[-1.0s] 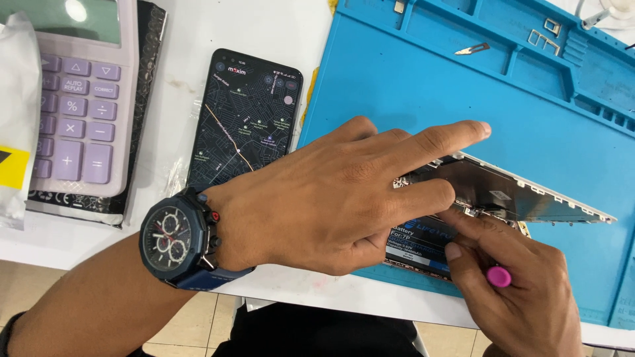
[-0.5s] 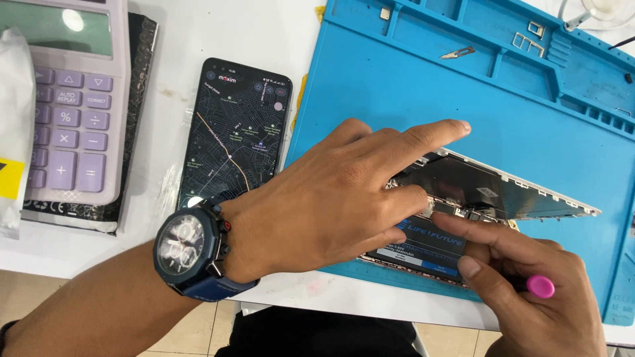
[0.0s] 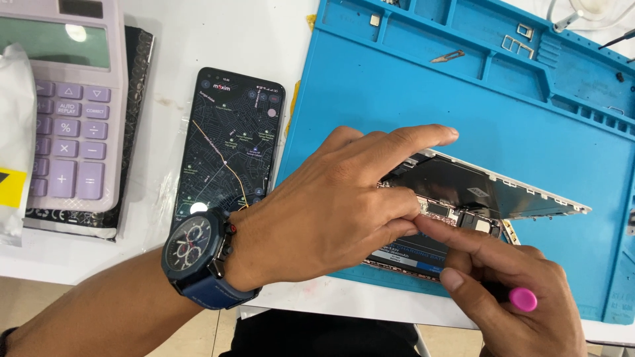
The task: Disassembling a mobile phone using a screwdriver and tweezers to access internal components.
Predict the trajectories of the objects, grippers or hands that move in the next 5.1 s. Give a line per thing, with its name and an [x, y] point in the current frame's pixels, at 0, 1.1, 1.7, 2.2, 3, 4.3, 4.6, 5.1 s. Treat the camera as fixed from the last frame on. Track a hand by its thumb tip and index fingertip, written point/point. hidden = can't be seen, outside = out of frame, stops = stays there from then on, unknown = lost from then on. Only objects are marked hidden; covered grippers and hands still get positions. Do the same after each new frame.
black screwdriver with pink cap: [504, 294] outside stops
metal tweezers with yellow markings: [510, 231] [510, 231] [510, 231] [504, 224] [592, 319] [498, 302] [492, 298] [467, 279]
opened phone with white-edged screen: [442, 218] [483, 233] [481, 234] [488, 236] [480, 236] [473, 227] [471, 227] [453, 221]
left hand: [418, 227]/[386, 227] [428, 224]/[426, 230] [424, 222]/[426, 230] [426, 233]/[438, 238] [425, 241]/[437, 243] [422, 253]/[423, 248] [415, 252]/[424, 240] [379, 211]/[375, 218]
right hand: [444, 271]/[427, 217] outside outside [513, 251]/[530, 224] outside/[620, 324] [489, 298]/[484, 271] [484, 295]/[478, 267] [439, 259]/[444, 242]

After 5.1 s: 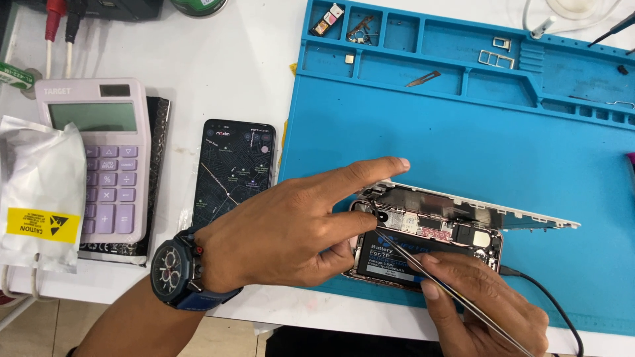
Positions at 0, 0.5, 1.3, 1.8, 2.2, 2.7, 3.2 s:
metal tweezers with yellow markings: [456, 296] [449, 289] [448, 289] [447, 289] [448, 287] [597, 327] hidden
left hand: [354, 233]/[355, 239] [355, 229]/[329, 238] [359, 226]/[328, 236] [365, 222]/[336, 231] [365, 220]/[342, 228] [357, 229]/[332, 234] [365, 230]/[332, 237]
right hand: [424, 276]/[427, 259] [422, 271]/[422, 255] [422, 271]/[424, 254] [422, 271]/[423, 253] [424, 273]/[425, 255] [621, 342]/[593, 307] [607, 236]/[612, 238]

